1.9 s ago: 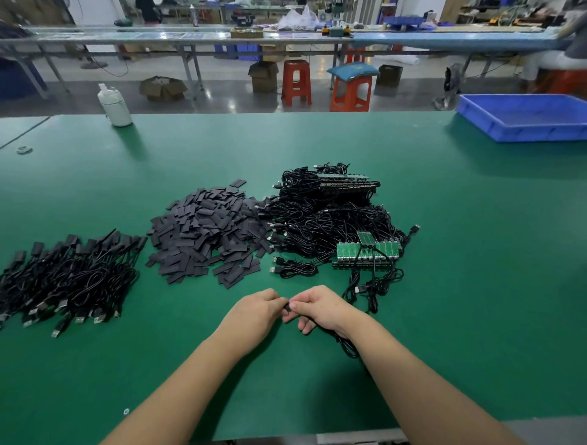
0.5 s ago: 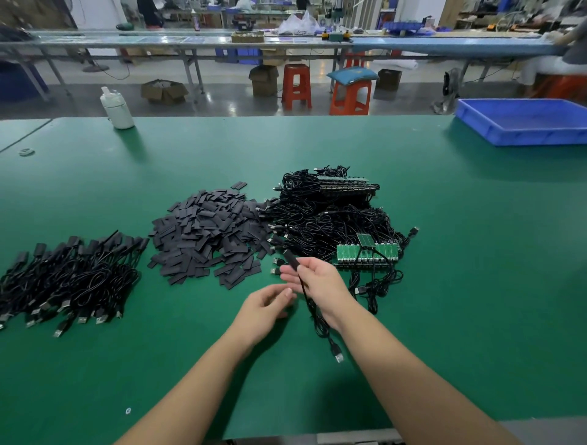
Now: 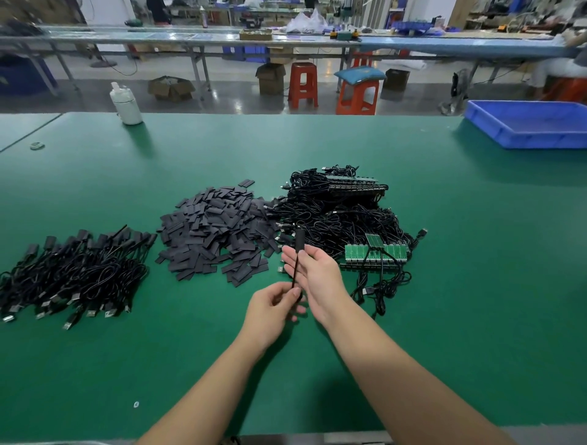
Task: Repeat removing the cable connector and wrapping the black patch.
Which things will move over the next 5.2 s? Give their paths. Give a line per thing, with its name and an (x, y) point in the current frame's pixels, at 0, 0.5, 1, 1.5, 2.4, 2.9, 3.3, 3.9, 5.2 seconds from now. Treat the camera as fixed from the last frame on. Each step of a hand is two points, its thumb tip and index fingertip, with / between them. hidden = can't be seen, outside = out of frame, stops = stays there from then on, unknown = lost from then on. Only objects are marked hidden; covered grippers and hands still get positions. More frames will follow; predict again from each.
black USB cable with circuit board: (294, 277) (291, 281) (295, 291) hidden hidden hidden hidden hidden hidden
black USB cable with circuit board: (360, 286) (360, 286) (360, 286) (360, 286) (360, 286) (358, 293) (359, 292) (354, 298) (342, 308)
black USB cable with circuit board: (379, 292) (379, 292) (379, 292) (379, 292) (379, 292) (381, 299) (382, 299) (369, 300) (383, 284)
flat black sleeve: (300, 239) (300, 248) (306, 254) hidden hidden hidden hidden hidden hidden
left hand: (297, 292)/(303, 294) (285, 296)/(292, 305) (290, 303)/(294, 317) (186, 263)/(183, 259) (290, 255)/(296, 256) (350, 246)/(349, 248) (368, 246)/(363, 246) (357, 244)/(354, 248) (233, 260)/(234, 257)
right hand: (301, 254)/(296, 247) (297, 257)/(291, 257) (305, 262)/(293, 264) (304, 294)/(313, 274) (378, 235)/(389, 224) (372, 249)/(361, 248) (390, 246)/(383, 239) (360, 238)/(362, 240) (307, 277)/(302, 286)

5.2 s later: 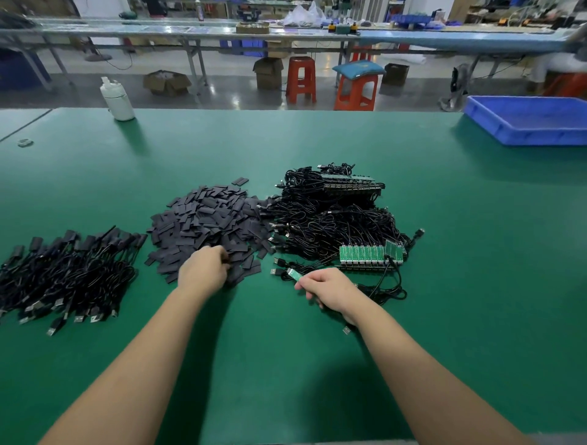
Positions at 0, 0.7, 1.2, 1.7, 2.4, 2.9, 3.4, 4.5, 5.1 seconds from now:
black USB cable with circuit board: (336, 313) (332, 312) (332, 310) (332, 311) (332, 311) (332, 313) (334, 317) (350, 321) (348, 321)
flat black sleeve: hidden (266, 279) (278, 279) (279, 277) (280, 276) (283, 282) (292, 288) (297, 294) (296, 293)
left hand: (225, 263)/(226, 259) (259, 271)/(269, 273) (276, 281)/(284, 273) (279, 279)/(284, 269) (279, 278)/(285, 269) (279, 286)/(288, 275) (290, 287)/(295, 295) (297, 294)/(302, 286) (297, 293)/(303, 283)
right hand: (299, 280)/(295, 290) (296, 281)/(290, 290) (300, 278)/(294, 290) (298, 279)/(293, 292) (300, 279)/(295, 292) (298, 285)/(296, 300) (298, 283)/(297, 299) (302, 294)/(298, 300) (302, 293)/(298, 301)

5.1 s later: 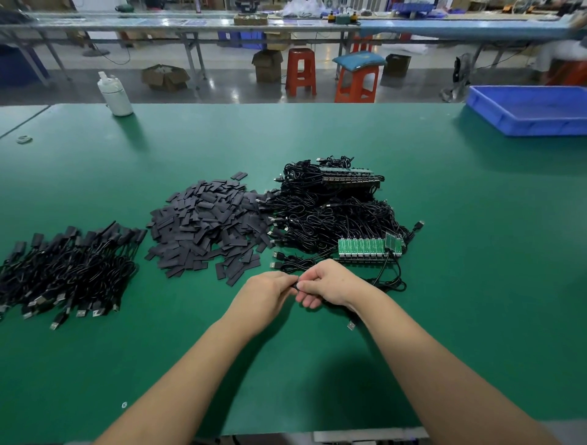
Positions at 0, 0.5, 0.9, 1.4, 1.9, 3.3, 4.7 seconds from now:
black USB cable with circuit board: (347, 313) (349, 318) (318, 292) (245, 291) (103, 277) hidden hidden
black USB cable with circuit board: (377, 282) (377, 282) (377, 282) (377, 282) (377, 282) (351, 283) (359, 234)
black USB cable with circuit board: (396, 284) (396, 284) (396, 284) (396, 284) (396, 284) (360, 278) hidden
flat black sleeve: (294, 286) (297, 288) (296, 247) hidden hidden hidden hidden
left hand: (296, 286)/(302, 276) (284, 294)/(297, 284) (298, 275)/(301, 268) (237, 264)/(246, 266) (111, 265)/(94, 255) (349, 242)/(347, 258) (361, 263)/(361, 271)
right hand: (301, 285)/(297, 294) (305, 287)/(298, 294) (302, 257)/(298, 252) (340, 246)/(337, 237) (383, 255)/(396, 252) (360, 246)/(359, 256) (369, 212)/(362, 221)

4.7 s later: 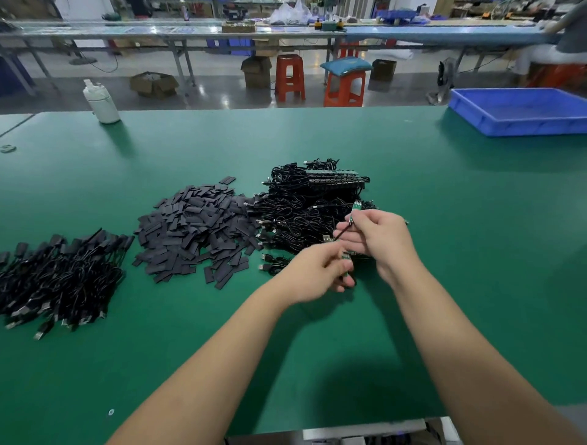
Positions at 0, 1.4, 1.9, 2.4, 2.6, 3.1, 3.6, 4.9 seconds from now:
black USB cable with circuit board: (343, 233) (334, 278) (330, 278) (323, 281) (317, 300) (318, 331) (326, 335) (330, 340)
black USB cable with circuit board: hidden hidden hidden (359, 330) (357, 319) (352, 292) stops
flat black sleeve: hidden hidden hidden hidden hidden hidden (217, 272) (267, 298)
left hand: (345, 262)/(346, 269) (327, 290)/(315, 274) (314, 279)/(315, 280) (322, 290)/(324, 292) (310, 284)/(302, 303) (222, 272)/(212, 277) (221, 274)/(213, 273) (267, 300)/(272, 293)
right hand: (352, 211)/(345, 220) (347, 255)/(338, 264) (337, 283)/(334, 281) (320, 255)/(307, 258) (311, 265)/(301, 264) (292, 279)/(285, 290) (297, 279)/(286, 296) (290, 298)/(285, 308)

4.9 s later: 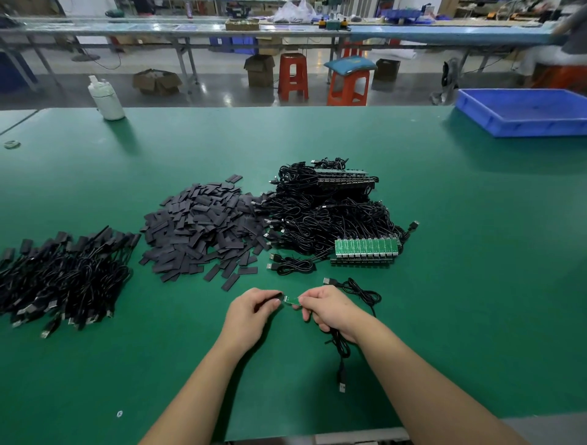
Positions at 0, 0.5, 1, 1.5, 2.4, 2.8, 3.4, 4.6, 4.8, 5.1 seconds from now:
black USB cable with circuit board: (339, 341) (339, 340) (343, 339) (343, 340) (340, 340) (342, 344) (341, 346) (341, 346) (337, 346) (310, 321)
flat black sleeve: (276, 298) (278, 299) (280, 301) (281, 306) (291, 305) (290, 307) (290, 306) (297, 308) (292, 303) (296, 262)
left hand: (277, 301)/(281, 294) (273, 302)/(281, 291) (275, 305)/(285, 297) (276, 310)/(288, 301) (288, 297)/(288, 303) (294, 307)/(295, 298) (290, 308)/(292, 301) (287, 318)/(294, 302) (294, 304)/(295, 271) (291, 299)/(290, 293)
right hand: (300, 299)/(295, 309) (300, 297)/(296, 308) (301, 300)/(298, 311) (300, 304)/(297, 314) (296, 295)/(292, 309) (297, 305)/(293, 315) (296, 305)/(292, 315) (298, 306)/(291, 316) (298, 302)/(292, 313) (299, 273)/(289, 274)

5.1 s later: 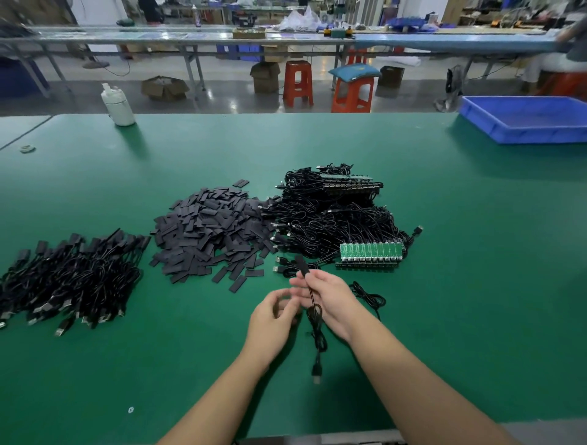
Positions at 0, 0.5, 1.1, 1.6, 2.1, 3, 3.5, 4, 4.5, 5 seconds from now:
black USB cable with circuit board: (316, 323) (174, 327) hidden hidden hidden hidden hidden hidden hidden hidden
black USB cable with circuit board: (370, 298) (363, 293) (355, 286) (367, 298) (359, 309) (365, 303) stops
flat black sleeve: hidden hidden hidden hidden hidden (236, 282) (268, 291) (292, 311) stops
left hand: (297, 301)/(296, 295) (201, 278)/(196, 279) (154, 255)/(149, 249) (319, 300)/(321, 304) (315, 291)/(319, 296) (245, 282)/(228, 284) (261, 293)/(266, 287) (291, 313)/(295, 305) (289, 310)/(295, 304) (293, 313)/(300, 305)
right hand: (305, 276)/(295, 276) (336, 269)/(331, 270) (352, 288)/(358, 281) (367, 280)/(378, 281) (383, 275)/(399, 276) (309, 311)/(304, 307) stops

